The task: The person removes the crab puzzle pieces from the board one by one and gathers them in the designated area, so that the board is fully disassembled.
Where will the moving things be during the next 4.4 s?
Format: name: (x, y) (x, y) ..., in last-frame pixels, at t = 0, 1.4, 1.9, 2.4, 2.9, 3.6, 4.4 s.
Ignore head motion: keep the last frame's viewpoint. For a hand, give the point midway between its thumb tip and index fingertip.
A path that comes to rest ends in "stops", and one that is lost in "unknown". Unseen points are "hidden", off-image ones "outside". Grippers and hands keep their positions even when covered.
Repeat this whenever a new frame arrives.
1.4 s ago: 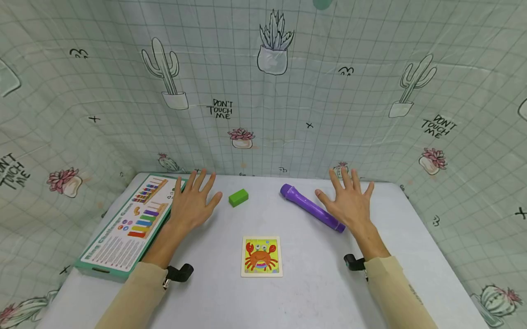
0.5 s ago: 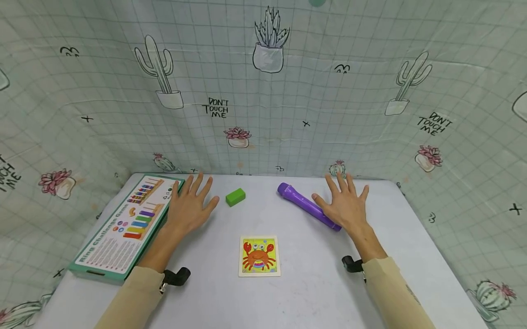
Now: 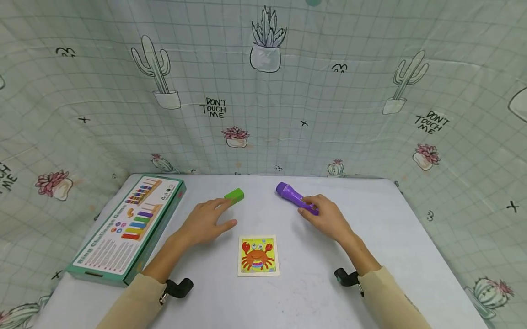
left hand: (239, 211) (257, 257) (257, 258) (259, 259) (264, 255) stops
right hand: (301, 205) (273, 248) (274, 246) (274, 246) (274, 246) (274, 245) (275, 239)

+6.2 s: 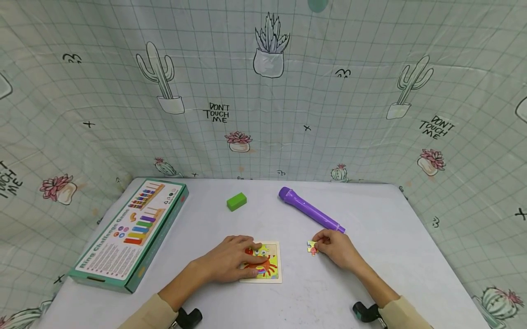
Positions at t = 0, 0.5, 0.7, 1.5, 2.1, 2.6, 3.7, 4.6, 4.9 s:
right hand: (316, 242) (315, 242) (315, 242) (308, 239) (278, 247) (270, 249) stops

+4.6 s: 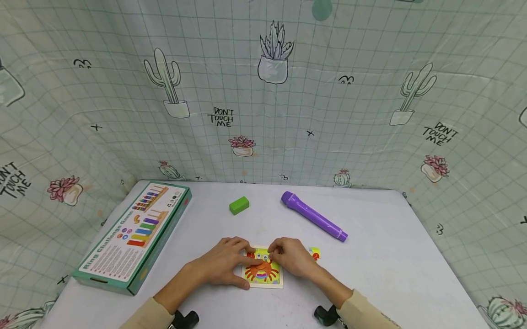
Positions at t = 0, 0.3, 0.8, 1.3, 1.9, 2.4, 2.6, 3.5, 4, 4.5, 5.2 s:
yellow puzzle piece with crab eyes: (263, 254) (263, 254) (262, 254) (262, 253) (278, 248) (299, 249) stops
right hand: (272, 252) (272, 252) (271, 252) (270, 251) (287, 246) (307, 247) (309, 249) stops

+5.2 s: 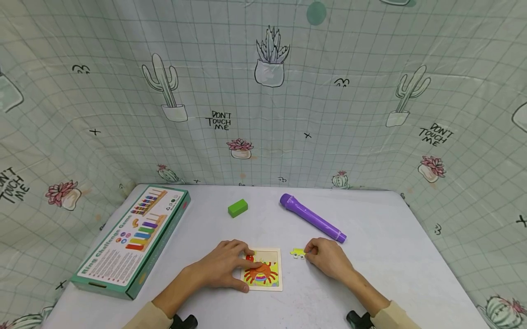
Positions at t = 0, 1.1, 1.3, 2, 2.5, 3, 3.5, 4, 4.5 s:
left hand: (259, 275) (252, 268) (253, 266) (251, 266) stops
right hand: (307, 253) (286, 253) (275, 255) (259, 260) (258, 259) (258, 259) (258, 255) stops

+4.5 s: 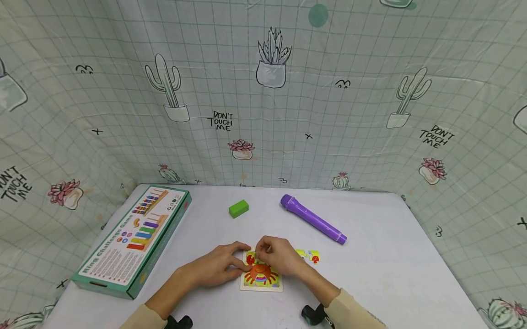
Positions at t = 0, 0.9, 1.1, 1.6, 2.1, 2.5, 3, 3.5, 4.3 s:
yellow puzzle piece with red crab claw: (251, 258) (281, 242) (284, 248) (285, 253) stops
right hand: (259, 252) (287, 237) (289, 241) (290, 246) (290, 246) (290, 248) (290, 248) (292, 247) (298, 254)

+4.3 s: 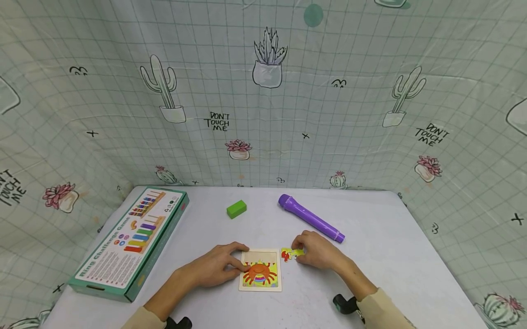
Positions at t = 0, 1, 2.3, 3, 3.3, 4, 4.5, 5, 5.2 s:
right hand: (296, 253) (287, 253) (275, 267) stops

